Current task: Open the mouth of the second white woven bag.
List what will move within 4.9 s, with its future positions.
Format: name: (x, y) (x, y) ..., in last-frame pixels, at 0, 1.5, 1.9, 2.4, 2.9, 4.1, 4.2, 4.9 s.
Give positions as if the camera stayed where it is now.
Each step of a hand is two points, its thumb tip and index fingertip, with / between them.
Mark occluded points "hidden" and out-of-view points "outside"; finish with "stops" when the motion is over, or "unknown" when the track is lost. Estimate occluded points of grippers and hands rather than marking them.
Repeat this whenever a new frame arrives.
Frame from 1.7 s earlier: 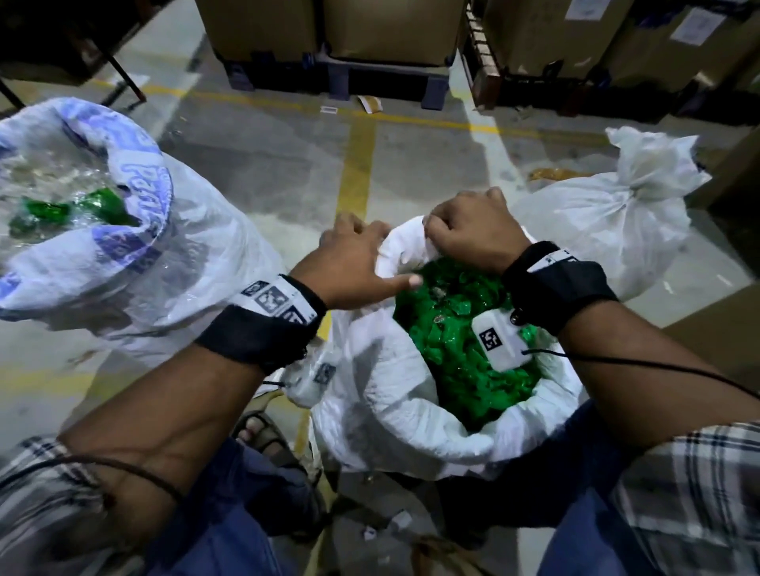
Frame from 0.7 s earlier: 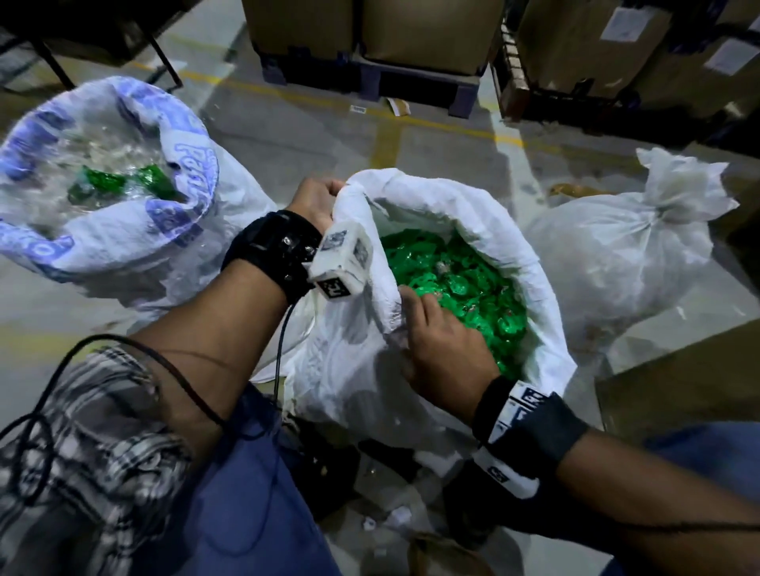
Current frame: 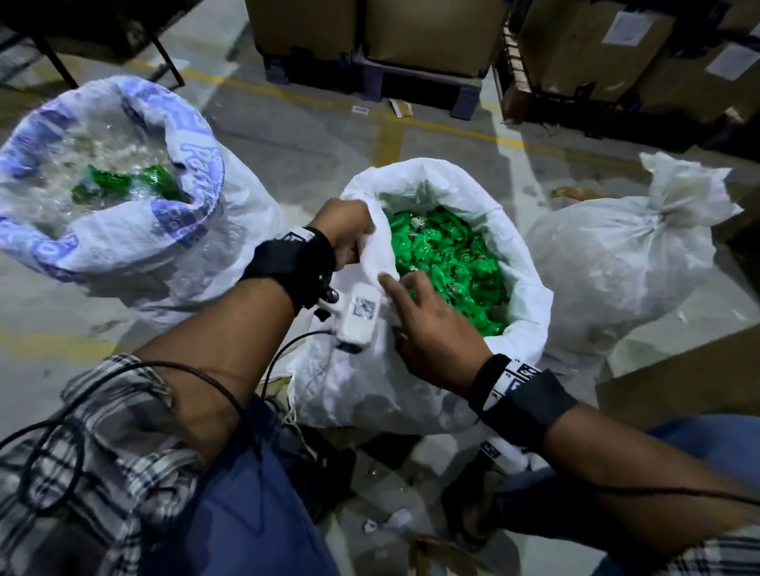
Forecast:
left hand: (367, 227)/(375, 220) (345, 208)/(350, 221) (392, 255)/(350, 224) (356, 207)/(380, 218) (451, 263)/(445, 241) (441, 319)/(441, 303) (430, 322)/(437, 297) (390, 250)/(343, 225)
right hand: (401, 335)/(386, 278) (438, 321)/(430, 305) (423, 329)/(416, 266) (438, 305)/(432, 279) (496, 278)/(504, 292) (515, 274)/(519, 283) (529, 276)/(523, 284) (458, 295)/(467, 277)

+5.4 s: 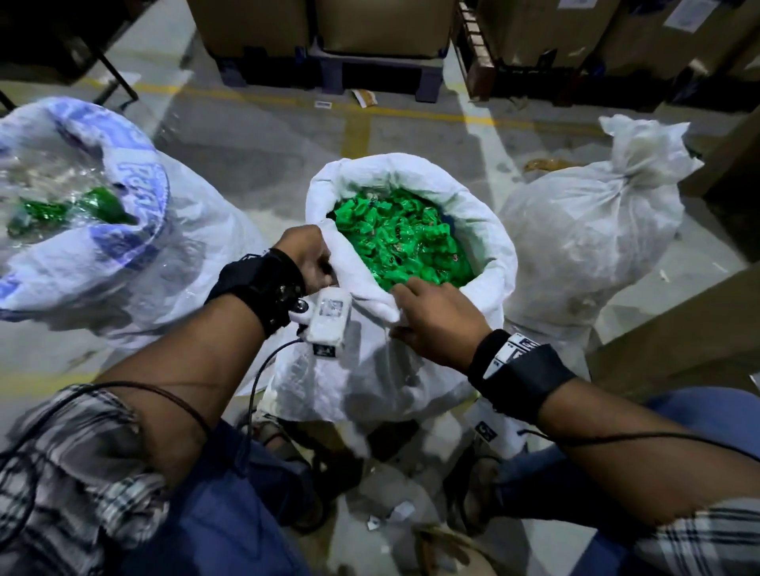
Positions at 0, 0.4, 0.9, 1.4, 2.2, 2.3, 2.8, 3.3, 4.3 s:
white woven sack of green plastic pieces: (394, 285) (399, 282) (402, 280) (401, 298) (383, 276) (384, 276) (418, 291) (418, 304) (404, 302)
left hand: (328, 248)/(335, 243) (338, 222)/(363, 238) (358, 238)/(367, 267) (330, 214)/(293, 210) (316, 231)/(312, 226) (328, 245)/(325, 242) (395, 286)/(385, 301) (376, 241)/(351, 229) (310, 197)/(328, 201)
right hand: (394, 328)/(398, 297) (378, 326)/(403, 300) (403, 315)/(387, 312) (460, 309)/(505, 288) (474, 263)/(485, 232) (476, 256)/(482, 230) (409, 294)/(415, 280) (394, 345)/(404, 334) (400, 343)/(408, 336)

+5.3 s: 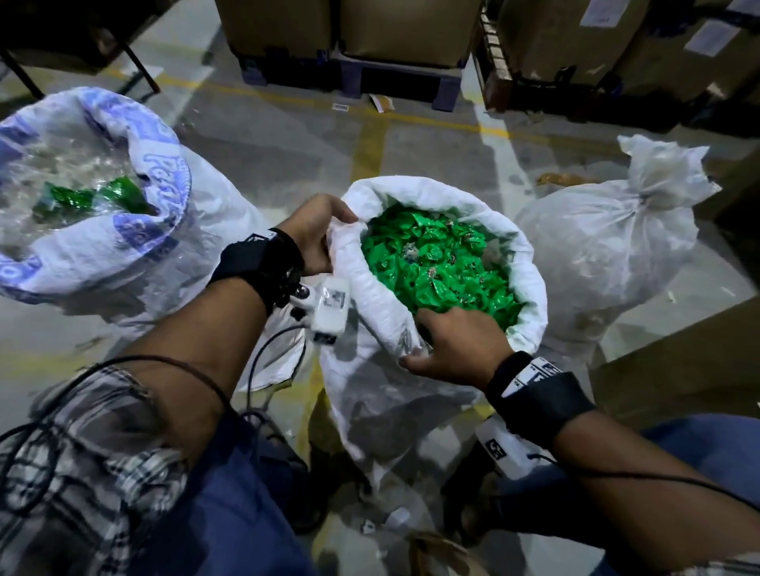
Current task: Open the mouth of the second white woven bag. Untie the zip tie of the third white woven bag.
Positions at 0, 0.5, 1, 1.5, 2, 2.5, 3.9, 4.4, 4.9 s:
white woven sack of green plastic pieces: (425, 311) (419, 313) (420, 314) (403, 317) (393, 261) (349, 204) (355, 211) stops
small tied white woven sack: (612, 240) (612, 240) (612, 240) (612, 240) (612, 240) (612, 240) (602, 249) (591, 261) (558, 355)
left hand: (353, 222)/(364, 229) (345, 255)/(348, 228) (342, 243)/(350, 241) (321, 256)/(314, 238) (309, 200)/(305, 161) (265, 193)/(267, 149) (539, 262)/(539, 266) (530, 253)/(531, 258) (564, 273)/(534, 297)
right hand: (401, 357)/(426, 334) (401, 338)/(422, 330) (387, 363)/(416, 337) (468, 311)/(492, 307) (473, 246)/(469, 226) (431, 177)/(436, 146) (595, 254)/(625, 254) (591, 258)/(604, 261) (546, 355)/(559, 364)

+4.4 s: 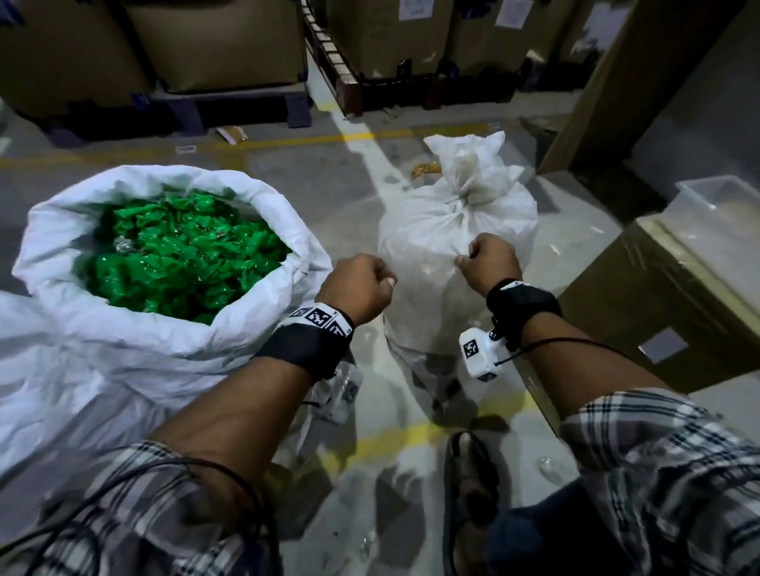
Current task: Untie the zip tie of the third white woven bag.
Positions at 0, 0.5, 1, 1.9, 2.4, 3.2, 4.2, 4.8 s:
small tied white woven sack: (455, 264) (430, 394) (426, 381) (433, 382) (423, 378) (414, 389) (410, 389) (416, 385)
white plastic zip tie: hidden hidden hidden (434, 310) (430, 314) (397, 336) (464, 313) (480, 304)
left hand: (389, 278)/(392, 281) (408, 309)/(390, 343) (402, 300)/(392, 298) (422, 303)/(423, 306) (422, 314)/(417, 318) (381, 325)/(408, 323) (407, 320)/(414, 333) (412, 320)/(424, 303)
right hand: (456, 258)/(468, 258) (429, 397)/(443, 403) (449, 285)/(467, 272) (451, 302)/(474, 316) (442, 292)/(445, 306) (395, 350)/(432, 335) (424, 308)/(423, 313) (430, 313)/(432, 321)

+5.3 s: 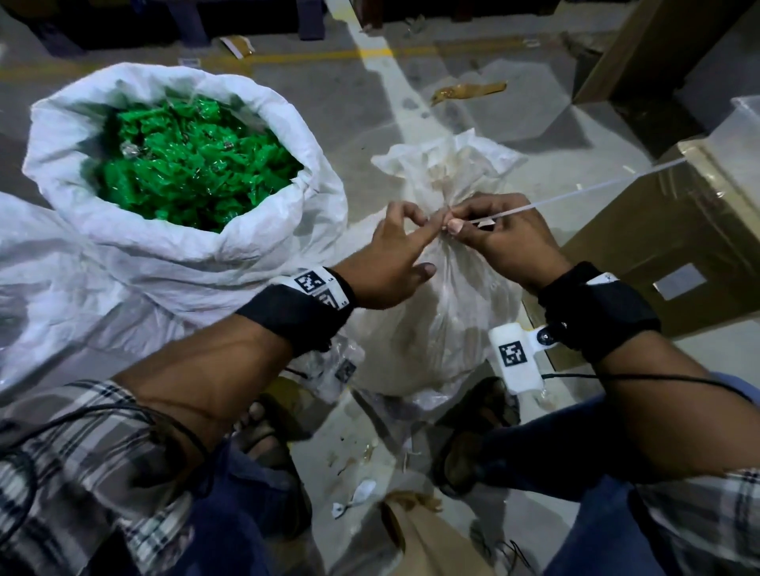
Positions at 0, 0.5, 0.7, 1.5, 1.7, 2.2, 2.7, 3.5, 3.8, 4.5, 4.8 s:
small tied white woven sack: (430, 297) (423, 315) (424, 316) (420, 317) (426, 315) (423, 316) (416, 320) stops
white plastic zip tie: (499, 215) (467, 236) (469, 235) (475, 234) (484, 234) (475, 239) (468, 242) (466, 242) (466, 242) (464, 250) (468, 259)
left hand: (428, 264)/(446, 219) (429, 269)/(425, 258) (430, 270)/(427, 259) (426, 260)/(421, 252) (425, 264)/(439, 252) (421, 267)/(433, 259) (418, 270)/(421, 267) (420, 271)/(420, 268) (417, 269)/(419, 264) (415, 263)/(412, 260) (413, 261)/(414, 256)
right hand: (449, 222)/(446, 225) (442, 241)/(441, 249) (452, 243)/(448, 249) (434, 255)/(436, 260) (442, 253)/(444, 252) (430, 261)/(434, 258) (435, 267)/(431, 266) (434, 266)/(428, 264) (434, 265)/(430, 264) (418, 270)/(416, 253) (421, 266)/(424, 251)

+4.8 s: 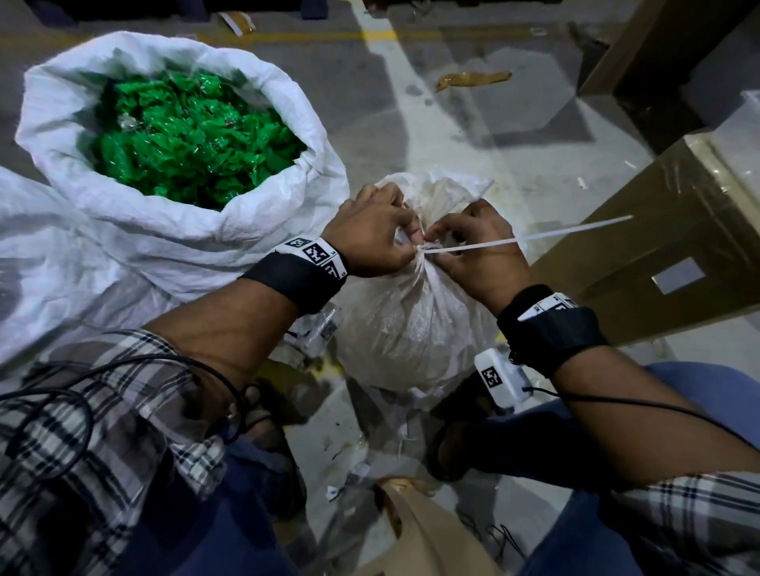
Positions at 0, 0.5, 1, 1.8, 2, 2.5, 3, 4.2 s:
white plastic zip tie: (473, 246) (413, 240) (426, 264) (419, 252) (443, 244) (419, 251) (414, 246) (420, 250)
left hand: (417, 246)/(418, 241) (413, 250)/(410, 239) (422, 261)/(423, 252) (421, 254)/(419, 252) (425, 254)/(428, 252) (419, 254)/(419, 245) (419, 251)/(417, 244) (426, 253)/(422, 249)
right hand: (425, 251)/(429, 237) (419, 253)/(414, 237) (429, 256)/(435, 253) (416, 254)/(430, 251) (424, 253)/(439, 257) (427, 249)/(434, 247) stops

